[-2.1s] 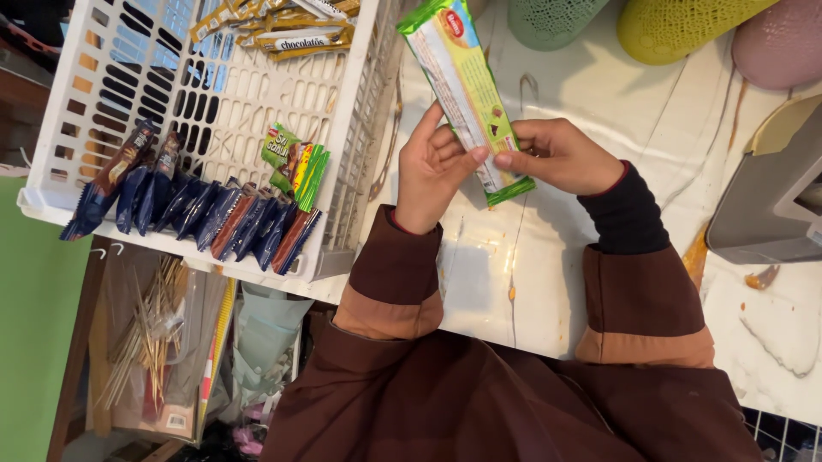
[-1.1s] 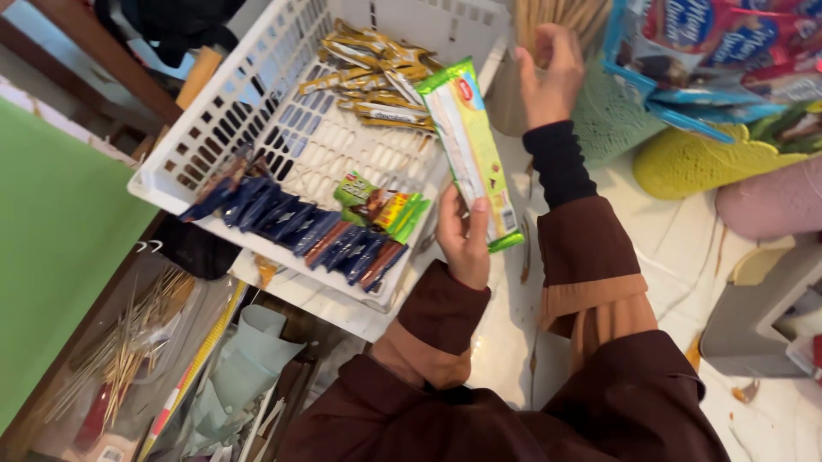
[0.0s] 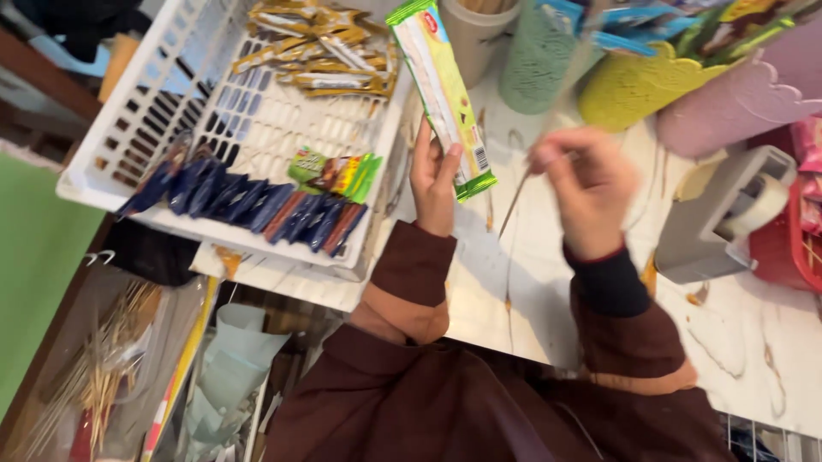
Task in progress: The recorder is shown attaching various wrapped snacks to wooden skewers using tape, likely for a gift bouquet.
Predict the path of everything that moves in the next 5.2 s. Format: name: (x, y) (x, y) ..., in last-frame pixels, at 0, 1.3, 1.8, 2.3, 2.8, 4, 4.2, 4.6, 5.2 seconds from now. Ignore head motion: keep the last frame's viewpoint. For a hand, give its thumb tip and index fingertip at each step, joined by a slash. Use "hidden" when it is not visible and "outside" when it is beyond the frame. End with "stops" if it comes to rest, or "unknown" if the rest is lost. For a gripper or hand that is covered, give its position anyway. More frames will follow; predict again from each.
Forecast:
green Sari Gandum snack pack: (441, 100) (464, 109) (474, 112) (477, 118) (535, 158) (556, 178) stops
wooden skewer: (546, 135) (493, 198) (490, 201) (495, 205) (536, 241) (550, 258) (551, 256) (551, 255) (550, 250)
left hand: (456, 149)/(432, 109) (488, 160)/(454, 115) (488, 162)/(455, 116) (484, 166)/(452, 129) (541, 204)/(516, 162) (560, 225)/(538, 181) stops
right hand: (542, 148)/(546, 144) (490, 187)/(507, 178) (491, 191)/(499, 176) (511, 197)/(518, 180) (763, 271)/(772, 268) (774, 279)/(756, 281) (784, 285)/(764, 290) (761, 286)/(740, 295) (746, 289)/(726, 296)

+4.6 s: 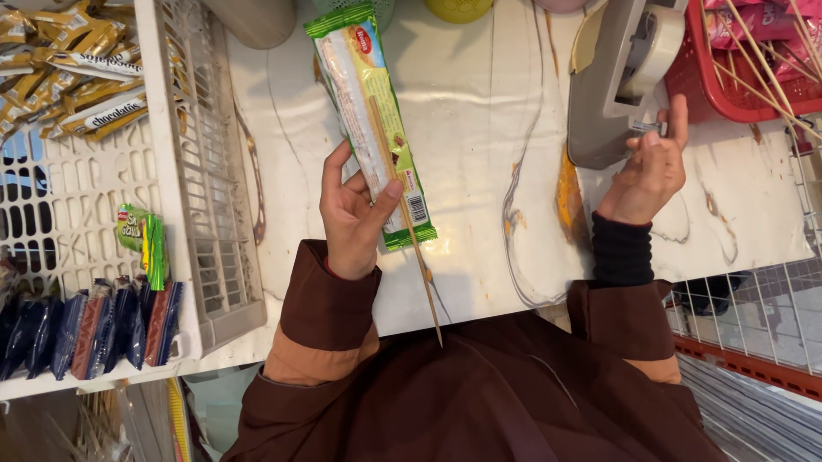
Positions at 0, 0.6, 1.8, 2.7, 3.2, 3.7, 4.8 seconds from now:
green Sari Gandum snack pack: (371, 126) (365, 127) (320, 127) (328, 121) (334, 122) (362, 126) (360, 136)
wooden skewer: (407, 221) (402, 218) (368, 223) (369, 214) (365, 218) (376, 225) (379, 227)
piece of clear tape: hidden (642, 127) (349, 162) (348, 153) (346, 166) (363, 162) (368, 170)
left hand: (398, 186)/(359, 138) (392, 186)/(353, 139) (353, 178)/(316, 128) (359, 189)/(316, 129) (356, 180)/(323, 132) (364, 193)/(337, 143) (369, 199)/(343, 153)
right hand: (653, 137)/(636, 154) (642, 144)/(624, 159) (410, 114)/(346, 163) (394, 130)/(343, 164) (388, 140)/(344, 172) (404, 196)/(363, 155) (365, 171)/(389, 82)

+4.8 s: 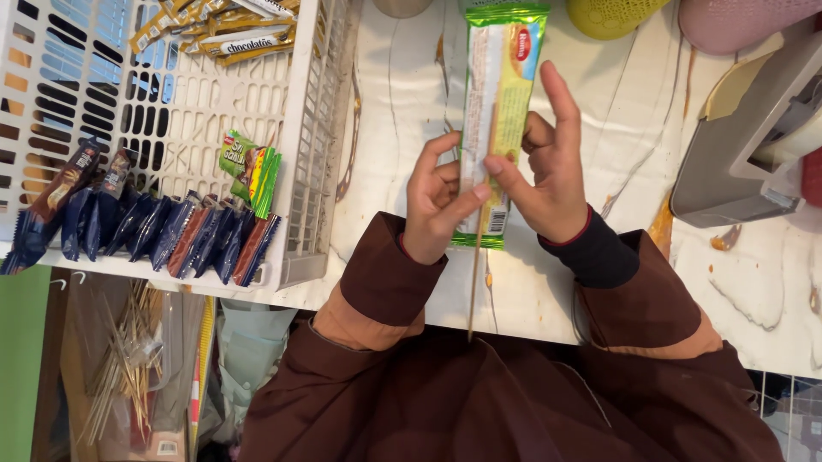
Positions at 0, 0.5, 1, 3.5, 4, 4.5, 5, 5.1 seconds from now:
green Sari Gandum snack pack: (496, 124) (476, 126) (483, 123) hidden hidden hidden outside outside
piece of clear tape: (491, 159) (473, 162) (477, 160) hidden hidden hidden hidden hidden
left hand: (480, 188)/(466, 136) (462, 164)/(456, 136) (468, 170)/(458, 132) (473, 172)/(470, 118) stops
right hand: (490, 159)/(551, 78) (482, 170)/(523, 85) (486, 173)/(531, 84) unknown

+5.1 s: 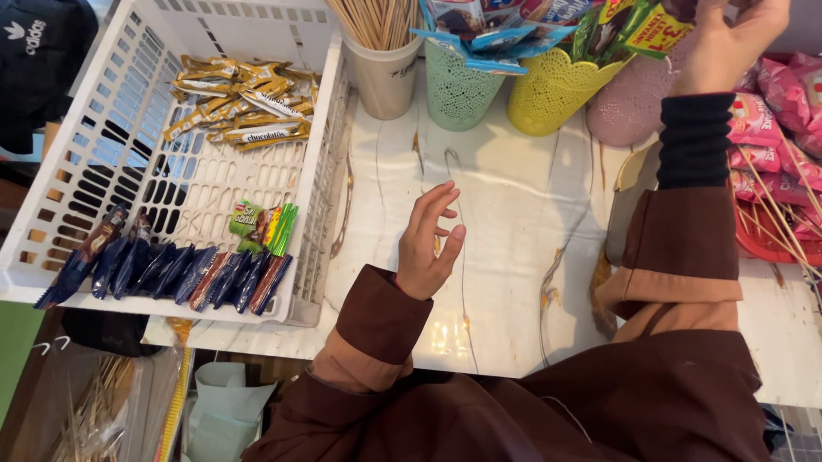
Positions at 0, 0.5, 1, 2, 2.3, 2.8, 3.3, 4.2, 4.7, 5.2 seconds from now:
green Sari Gandum snack pack: (670, 18) (676, 20) (670, 29) (611, 31) (612, 31) (608, 22) outside (622, 7) stops
right hand: outside outside (693, 14)/outside (633, 22)/(662, 14) (641, 23)/(671, 22) (634, 11)/outside outside (631, 38)/(673, 16) outside unknown

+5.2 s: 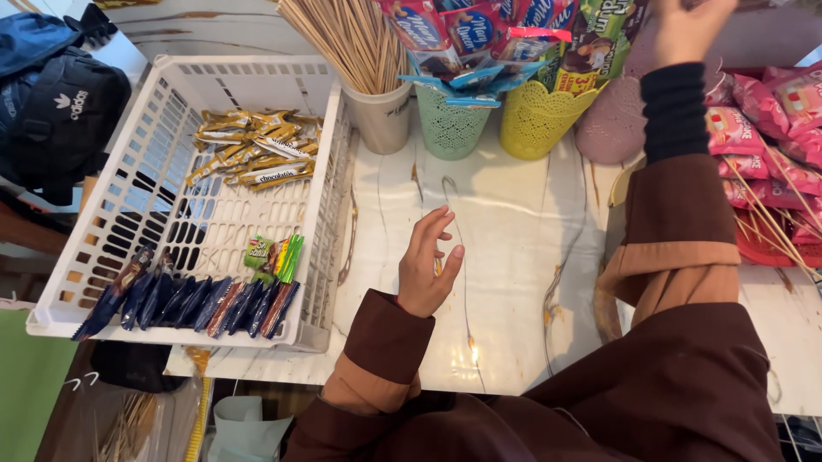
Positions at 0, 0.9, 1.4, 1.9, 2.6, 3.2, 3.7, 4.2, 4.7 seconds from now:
green Sari Gandum snack pack: (272, 255) (272, 255) (272, 255) (276, 264) (454, 183) (418, 159) (450, 167) (464, 153) (409, 171)
green snack pack on skewer: (636, 16) (598, 24) hidden hidden hidden hidden hidden hidden hidden
left hand: (461, 249)/(452, 215) (456, 246)/(446, 213) (390, 260)/(380, 254) (386, 261)/(377, 254) (356, 210)/(426, 201) (420, 216)/(394, 182) (438, 231)/(416, 192) (442, 238)/(430, 200) (440, 234)/(394, 181)

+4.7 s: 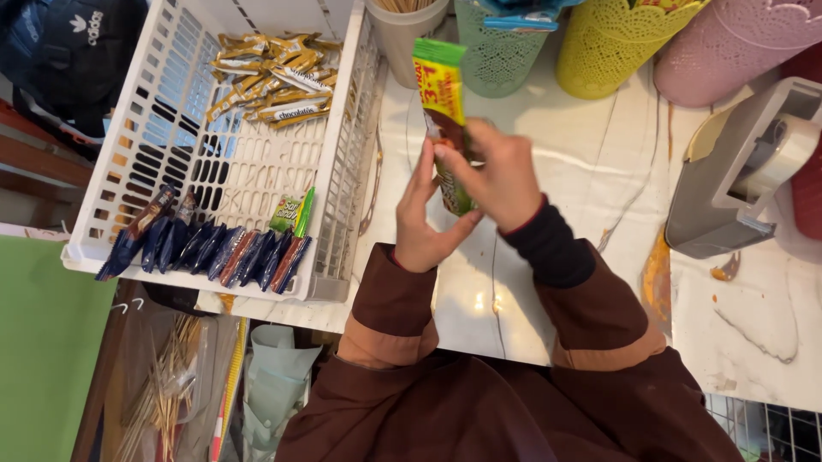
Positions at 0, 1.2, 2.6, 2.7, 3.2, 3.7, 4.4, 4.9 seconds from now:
green Sari Gandum snack pack: (446, 126) (453, 149) (365, 136) (374, 130) (400, 126) (390, 121) (441, 134) (544, 157)
wooden skewer: hidden hidden hidden (341, 106) (420, 184) (424, 192) (459, 217) (537, 241)
left hand: (474, 206)/(425, 141) (433, 184)/(430, 158) (365, 175)/(358, 158) (370, 173)/(364, 154) (398, 173)/(389, 148) (409, 173)/(383, 142) (449, 181)/(429, 140) (543, 212)/(530, 161)
right hand: (443, 152)/(451, 128) (455, 145)/(453, 104) unknown

